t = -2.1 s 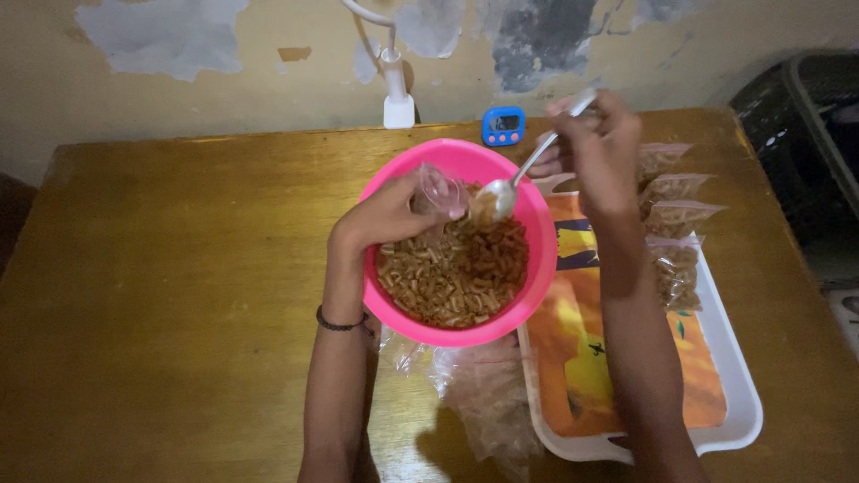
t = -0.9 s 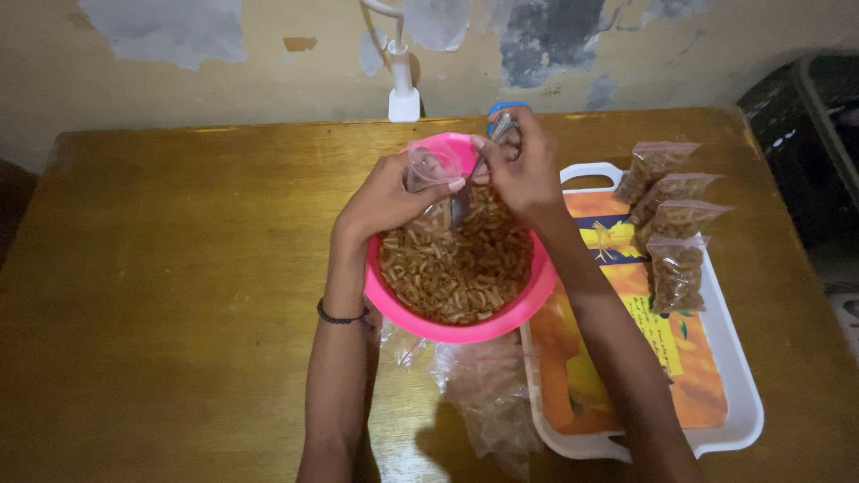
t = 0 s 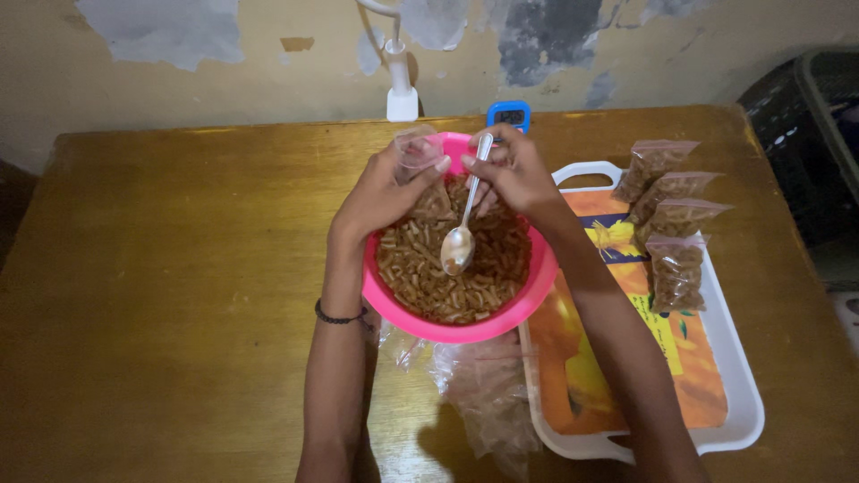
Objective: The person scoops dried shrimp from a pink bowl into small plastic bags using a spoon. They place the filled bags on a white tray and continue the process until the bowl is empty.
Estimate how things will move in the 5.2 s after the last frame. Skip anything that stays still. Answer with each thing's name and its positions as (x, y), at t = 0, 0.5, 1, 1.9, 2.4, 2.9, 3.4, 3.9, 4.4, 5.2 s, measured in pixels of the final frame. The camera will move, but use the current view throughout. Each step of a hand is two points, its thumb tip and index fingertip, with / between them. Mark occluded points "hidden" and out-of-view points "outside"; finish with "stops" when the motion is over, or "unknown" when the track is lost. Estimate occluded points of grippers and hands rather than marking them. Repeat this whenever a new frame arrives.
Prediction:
metal spoon: (470, 204) (550, 137) (551, 145) (489, 159) (469, 186) (468, 195) (492, 194) (518, 167) (517, 142) (462, 196)
small clear zip bag: (425, 172) (444, 196) (442, 190) (438, 188) (434, 179) (429, 178) (428, 177) (442, 210) (438, 196) (438, 191)
left hand: (444, 167)/(435, 137) (467, 207)/(461, 195) (462, 197)/(448, 186) (460, 189)/(453, 177) (457, 177)/(443, 172) (453, 178)/(439, 175) (449, 176)/(442, 166) (453, 232)/(462, 191) (459, 202)/(456, 187) (447, 198)/(444, 171)
right hand: (468, 162)/(473, 145) (591, 86)/(618, 68) (565, 99)/(584, 82) (494, 121)/(507, 111) (479, 138)/(486, 140) (481, 143)/(483, 143) (512, 123)/(514, 128) (565, 105)/(563, 99) (560, 126)/(576, 107) (463, 160)/(470, 167)

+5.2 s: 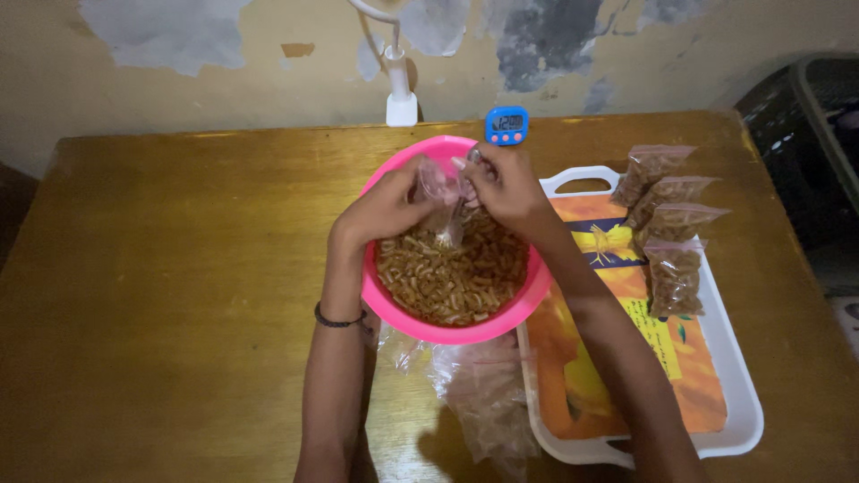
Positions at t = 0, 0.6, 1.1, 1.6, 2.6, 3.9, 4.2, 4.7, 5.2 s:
metal spoon: (460, 201) (467, 202) (501, 176) (513, 142) (497, 169) (493, 169) (487, 183) (467, 197) (464, 193)
small clear zip bag: (436, 196) (429, 163) (433, 193) (435, 196) (432, 192) (432, 191) (429, 186) (430, 189) (423, 183)
left hand: (446, 203)/(443, 177) (421, 152)/(424, 130) (454, 213)/(420, 164) (449, 216)/(424, 170) (448, 195)/(426, 165) (442, 192)/(428, 159) (454, 182)/(425, 151) (455, 187)/(435, 161) (446, 175)/(428, 168)
right hand: (461, 165)/(468, 173) (481, 144)/(482, 165) (537, 107)/(526, 131) (568, 92)/(555, 114) (517, 118)/(524, 147) (507, 122)/(515, 142) (486, 137)/(494, 153) (462, 169)/(468, 173) (465, 164)/(466, 178)

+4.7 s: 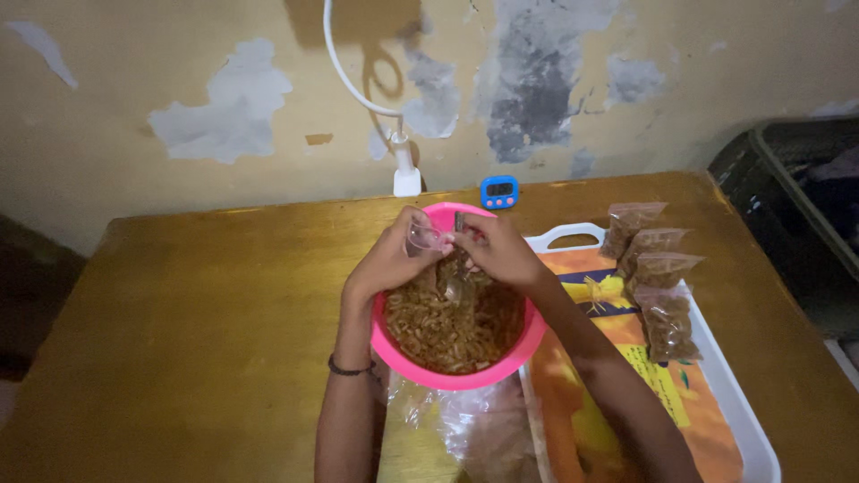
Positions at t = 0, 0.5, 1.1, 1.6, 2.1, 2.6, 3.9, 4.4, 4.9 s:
metal spoon: (458, 258) (456, 255) (462, 257) (501, 227) (503, 209) (458, 266) (501, 218) (466, 256) (496, 231)
small clear zip bag: (425, 252) (420, 248) (416, 245) (424, 258) (435, 267) (415, 247) (424, 252) (416, 240) (430, 263)
left hand: (447, 250)/(429, 229) (439, 240)/(424, 235) (429, 229)/(419, 225) (443, 249)/(430, 242) (453, 266)/(451, 249) (424, 233)/(423, 222) (434, 241)/(437, 234) (422, 225)/(428, 213) (447, 262)/(447, 246)
right hand: (452, 235)/(457, 238) (455, 231)/(457, 242) (465, 217)/(471, 234) (519, 179)/(511, 200) (518, 184)/(510, 193) (457, 239)/(462, 251) (505, 192)/(510, 193) (466, 228)/(470, 235) (512, 190)/(513, 198)

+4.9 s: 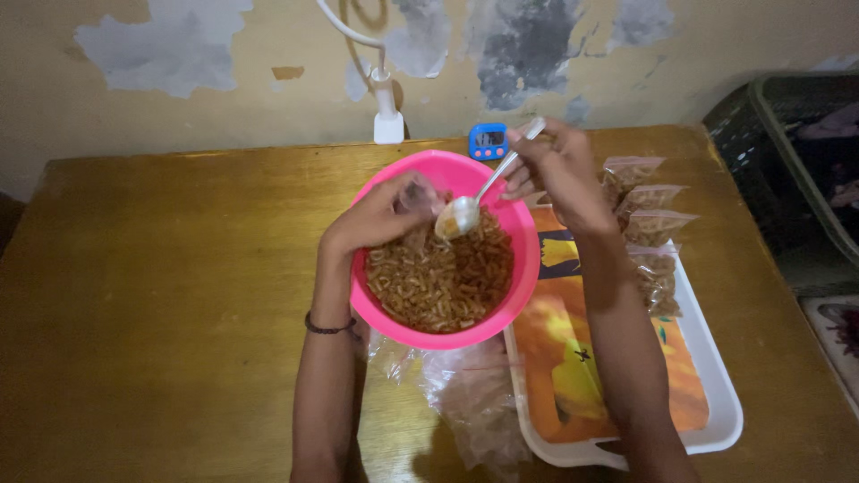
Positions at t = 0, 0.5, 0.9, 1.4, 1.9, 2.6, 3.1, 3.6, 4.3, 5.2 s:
metal spoon: (491, 180) (499, 147) (462, 209) (452, 217) (510, 179) (500, 157) (471, 192) (452, 209) (470, 197) (500, 156)
left hand: (437, 213)/(436, 195) (443, 223)/(440, 200) (428, 204)/(428, 195) (422, 187)/(422, 178) (441, 212)/(438, 198) (448, 227)/(449, 204) (437, 200)/(437, 193) (435, 194)/(437, 191) (432, 190)/(434, 187) (440, 217)/(436, 203)
right hand: (512, 133)/(511, 143) (517, 127)/(523, 125) (460, 174)/(465, 173) (451, 188)/(457, 197) (529, 128)/(533, 129) (517, 126)/(529, 116) (473, 154)/(479, 151) (451, 176)/(455, 177) (476, 144)/(476, 152) (530, 133)/(547, 117)

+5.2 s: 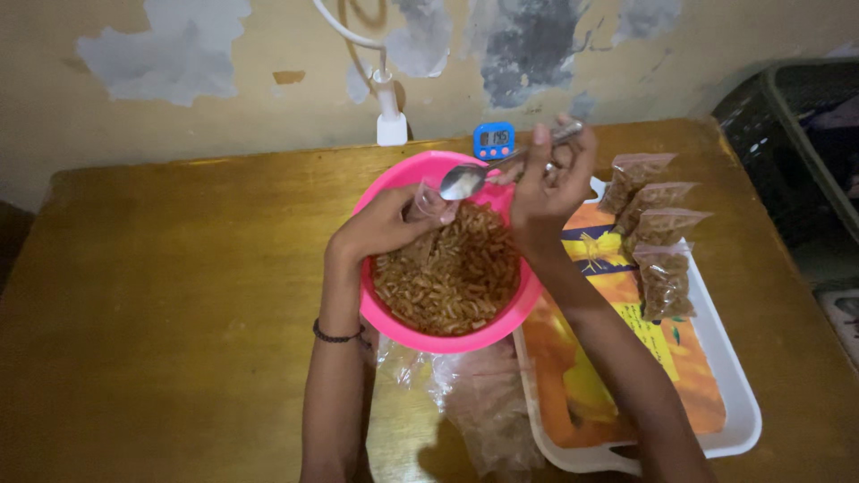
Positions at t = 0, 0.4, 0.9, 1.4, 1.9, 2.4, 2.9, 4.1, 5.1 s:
metal spoon: (507, 160) (474, 193) (459, 218) (486, 185) (490, 171) (478, 178) (487, 166) (453, 208) (461, 220)
small clear zip bag: (429, 219) (422, 212) (420, 210) (427, 214) (436, 222) (428, 223) (417, 202) (411, 211) (419, 214)
left hand: (447, 223)/(443, 208) (438, 204)/(438, 195) (438, 203)/(438, 194) (441, 218)/(451, 198) (447, 243)/(447, 218) (449, 223)/(450, 193) (431, 189)/(425, 181) (445, 210)/(423, 194) (444, 203)/(428, 197)
right hand: (538, 136)/(555, 119) (477, 160)/(482, 146) (454, 181)/(459, 178) (510, 134)/(520, 133) (516, 139)/(534, 127) (487, 168)/(504, 157) (506, 136)/(512, 127) (448, 189)/(447, 188) (449, 202)/(453, 203)

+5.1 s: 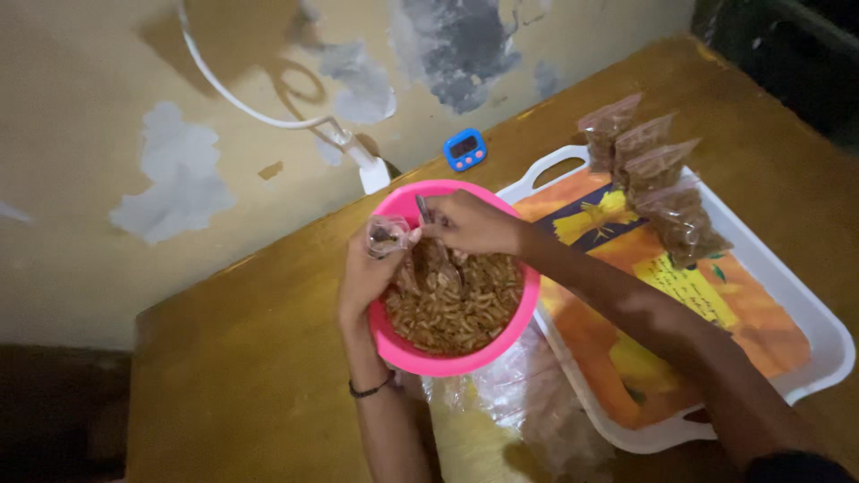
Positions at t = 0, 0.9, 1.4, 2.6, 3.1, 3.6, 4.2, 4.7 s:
metal spoon: (438, 246) (430, 248) (430, 245) (419, 246) (422, 243) (423, 251) (465, 192) (443, 168)
small clear zip bag: (395, 254) (393, 251) (396, 249) (397, 244) (390, 255) (379, 253) (378, 251) (417, 256)
left hand: (413, 236)/(398, 236) (417, 238)/(405, 234) (417, 241)/(408, 232) (406, 245)/(404, 225) (409, 248)/(403, 233) (400, 237)/(391, 238) (404, 239)/(388, 230) (430, 272)/(419, 240)
right hand: (420, 233)/(426, 232) (416, 236)/(417, 236) (416, 237)/(414, 232) (409, 242)/(408, 240) (420, 229)/(417, 228) (415, 243)/(415, 243) (460, 159)/(464, 142) (450, 142)/(465, 106)

